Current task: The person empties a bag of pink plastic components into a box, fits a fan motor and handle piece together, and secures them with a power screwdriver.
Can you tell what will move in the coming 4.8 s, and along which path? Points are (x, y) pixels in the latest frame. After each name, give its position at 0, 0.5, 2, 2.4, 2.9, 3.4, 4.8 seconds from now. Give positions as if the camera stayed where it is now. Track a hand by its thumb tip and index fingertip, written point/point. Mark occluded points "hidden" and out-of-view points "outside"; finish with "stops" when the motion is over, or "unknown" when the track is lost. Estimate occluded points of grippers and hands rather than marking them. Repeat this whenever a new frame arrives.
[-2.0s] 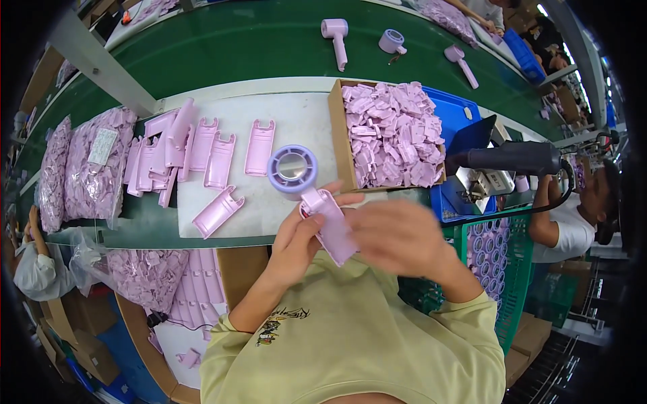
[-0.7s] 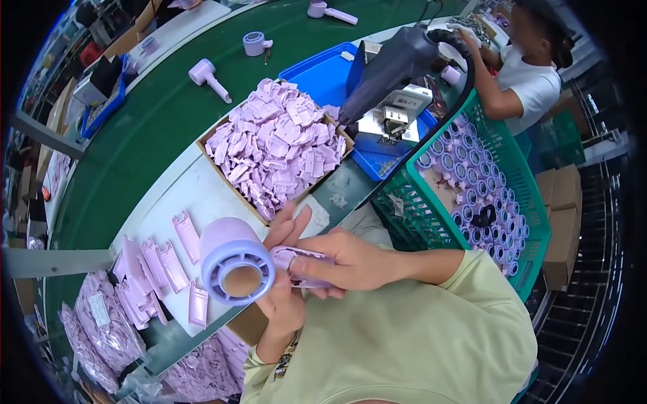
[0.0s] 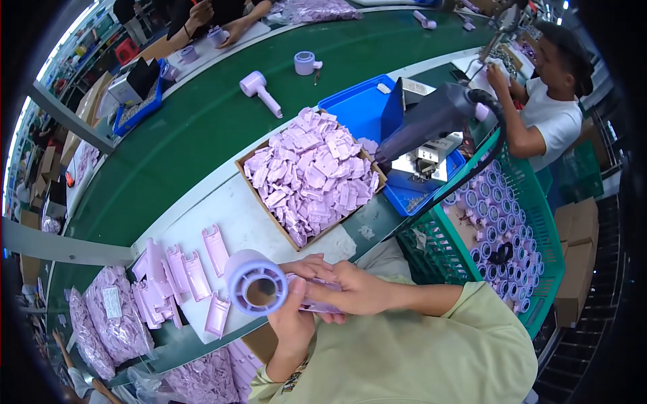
purple fan motor head: (255, 283) (259, 285) (313, 225) (312, 228) (297, 226) (285, 250) (310, 228)
pink handle shell: (315, 296) (317, 289) (350, 288) (352, 290) (342, 290) (324, 303) (353, 291)
small pink plastic cover: (300, 284) (295, 287) (336, 267) (334, 272) (324, 274) (310, 286) (333, 276)
black power screwdriver: (427, 119) (427, 119) (454, 253) (420, 266) (433, 270) (513, 167) (408, 272)
left hand: (300, 284)/(307, 269) (295, 289)/(300, 275) (328, 247)/(349, 251) (328, 254)/(348, 257) (313, 254)/(337, 254) (305, 271)/(322, 265) (328, 258)/(346, 256)
right hand: (307, 291)/(315, 307) (309, 293)/(323, 292) (516, 228)/(502, 214) (473, 256)/(451, 242) (500, 262)/(485, 244) (497, 141)/(502, 130) (462, 256)/(438, 253)

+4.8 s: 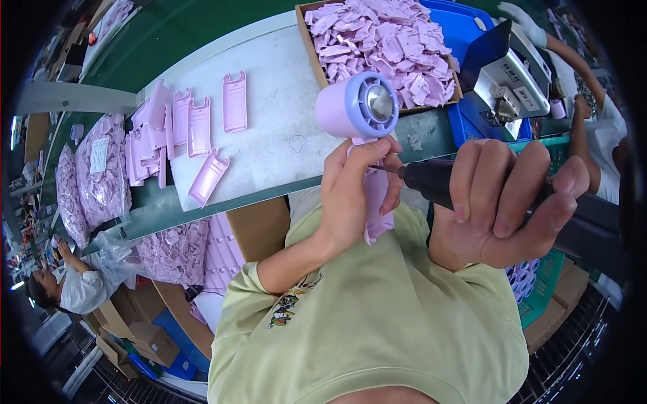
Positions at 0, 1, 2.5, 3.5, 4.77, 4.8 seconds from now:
purple fan motor head: (358, 106) outside outside stops
pink handle shell: (376, 200) outside outside stops
black power screwdriver: (511, 197) (586, 191) (558, 97) stops
purple fan motor head: hidden hidden (500, 165) (392, 158) (353, 128) (351, 127)
pink handle shell: (235, 102) (235, 102) (403, 223) (370, 210) stops
left hand: (377, 142)/(396, 151) outside/(218, 10) (425, 210)/(418, 221) (384, 233)/(397, 206) (364, 197)/(379, 156) (363, 195)/(377, 154)
right hand: (577, 213)/(571, 189) (602, 191)/(600, 164) (495, 169)/(508, 155) (391, 224)/(375, 213) (389, 195)/(385, 178) (387, 197)/(382, 180)

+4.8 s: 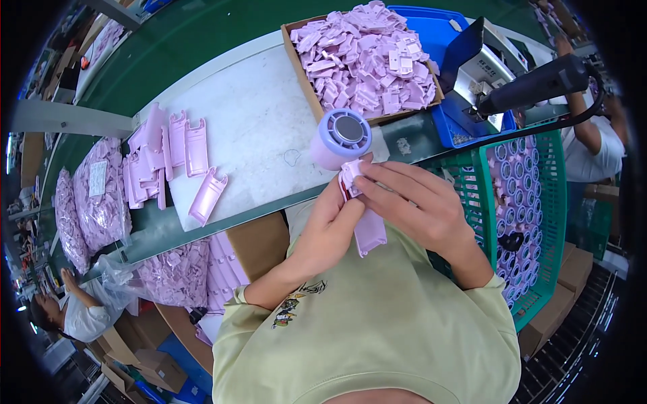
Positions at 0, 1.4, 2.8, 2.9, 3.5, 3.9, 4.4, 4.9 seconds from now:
black power screwdriver: (533, 85) (568, 132) (571, 166) (572, 164) (584, 208) (585, 200) (583, 190) (579, 189)
purple fan motor head: (341, 138) (294, 149) (357, 150) (357, 147) (377, 158) (396, 171) (397, 169) (406, 168)
pink handle shell: (365, 216) (305, 220) (341, 228) (341, 225) (356, 228) (365, 228) (365, 227) (377, 222)
small pink plastic cover: (353, 177) (311, 197) (357, 197) (357, 194) hidden hidden hidden hidden
left hand: (358, 202)/(368, 162) (289, 179)/(327, 175) (344, 178)/(373, 182) (345, 177)/(374, 180) (364, 183)/(384, 188) (382, 199)/(391, 199) (380, 193)/(390, 200) (386, 194)/(398, 195)
right hand: (381, 200)/(374, 184) (543, 100)/(553, 97) (544, 137)/(551, 129) (543, 138)/(550, 130) (573, 183)/(578, 178) (584, 187)/(586, 182) (579, 176)/(580, 169) (575, 175)/(576, 167)

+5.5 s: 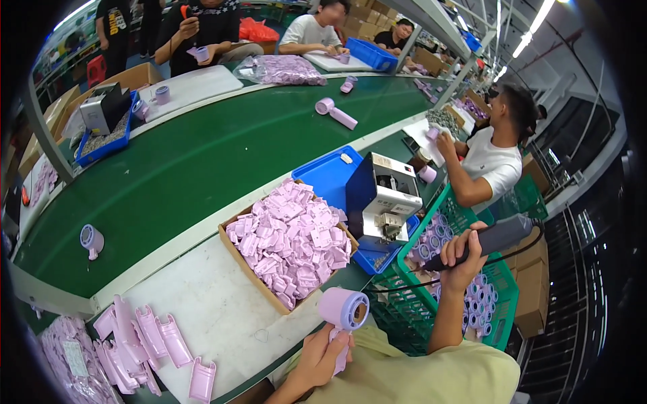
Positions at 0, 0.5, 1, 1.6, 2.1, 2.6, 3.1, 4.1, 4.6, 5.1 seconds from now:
black power screwdriver: (485, 240) (485, 245) (486, 245) (482, 245) (484, 258) (402, 324) (383, 357) (394, 339) (396, 341) (409, 332)
purple fan motor head: (344, 308) (340, 313) (342, 314) (344, 314) (314, 318) (270, 318) (278, 321) (285, 315) (288, 315) (283, 316)
pink handle shell: (340, 351) (338, 357) (340, 358) (340, 357) (328, 365) (307, 357) (315, 358) (320, 354) stops
small pink plastic cover: hidden hidden hidden hidden hidden (294, 334) (303, 337) (309, 334) stops
left hand: (343, 336)/(351, 333) (338, 338)/(347, 338) (339, 339)/(348, 339) (340, 339)/(348, 338) (314, 340)/(331, 337) (276, 332)/(299, 316) (285, 334)/(308, 320) (294, 332)/(314, 317) stops
right hand: (476, 232)/(474, 224) (470, 236)/(469, 228) (471, 236)/(468, 229) (471, 234)/(468, 226) (472, 247)/(469, 238) (447, 290)/(427, 271) (420, 321)/(394, 306) (433, 305)/(408, 280) (418, 304)/(396, 304) (422, 297)/(401, 293)

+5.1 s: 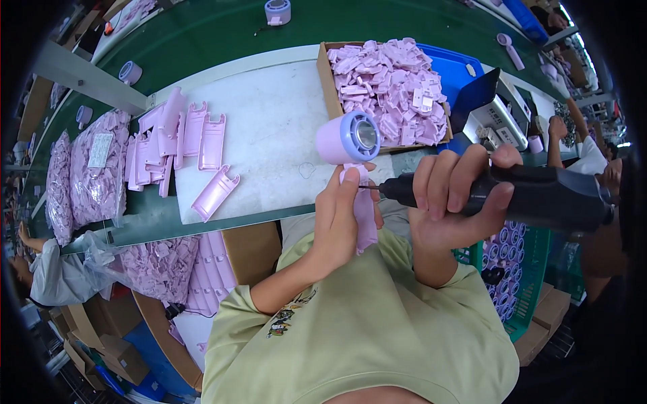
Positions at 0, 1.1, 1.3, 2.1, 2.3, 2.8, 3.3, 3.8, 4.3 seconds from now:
black power screwdriver: (505, 195) (514, 153) (517, 136) (529, 150) (531, 151) (531, 150) (530, 107) stops
purple fan motor head: (349, 138) (278, 141) (284, 148) (242, 4) outside outside stops
pink handle shell: (364, 212) (293, 198) (288, 201) (242, 32) (255, 21) outside stops
small pink plastic cover: (360, 182) (288, 175) (286, 179) (239, 29) hidden hidden hidden hidden hidden
purple fan motor head: (277, 11) (277, 11) (277, 11) (277, 11) (277, 11) outside outside (382, 174) (390, 170)
pink handle shell: (215, 194) (215, 194) (215, 194) (215, 194) (215, 194) (215, 194) (215, 194) (215, 194) (235, 192)
left hand: (351, 172)/(373, 174) (290, 189)/(280, 185) (280, 200)/(267, 198) (234, 32)/(228, 44) (260, 8)/(245, 11) (331, 16)/(324, 16) (321, 29)/(317, 19) (309, 231)/(304, 215) (241, 199)/(234, 180)
right hand: (516, 189)/(501, 164) (520, 138)/(506, 111) (512, 120)/(503, 99) (518, 133)/(513, 116) (520, 135)/(515, 120) (514, 135)/(513, 120) (468, 188)/(486, 153) (387, 165)/(366, 149) (396, 178)/(386, 133)

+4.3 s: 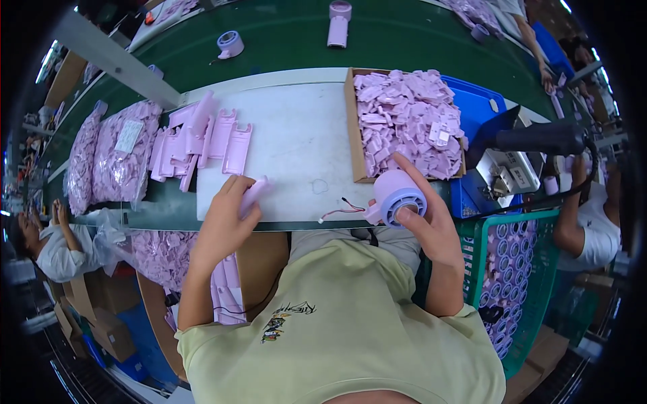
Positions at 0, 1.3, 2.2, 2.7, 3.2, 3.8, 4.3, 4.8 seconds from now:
black power screwdriver: (536, 139) (536, 139) (536, 139) (536, 139) (536, 139) (536, 139) (536, 139) (556, 192)
purple fan motor head: (399, 197) (389, 201) (338, 138) (380, 140) (370, 150) (339, 178) (330, 189) (335, 167)
pink handle shell: (252, 197) (360, 247) (353, 205) (355, 203) (380, 211) (382, 234) (377, 233) (333, 237)
small pink plastic cover: hidden hidden (429, 172) (436, 181) (402, 190) (378, 214) (370, 216) (329, 214)
left hand: (257, 204)/(252, 186) (383, 232)/(393, 236) (331, 182)/(364, 159) (341, 188)/(367, 154) (375, 207)/(388, 173) (377, 226)/(392, 182) (368, 219)/(389, 190) (317, 194)/(339, 205)
right hand: (402, 205)/(400, 161) (413, 192)/(414, 155) (437, 180)/(440, 162) (434, 191)/(439, 168) (398, 201)/(412, 178) (390, 222)/(396, 204) (363, 239)/(356, 244) (526, 153)/(542, 154)

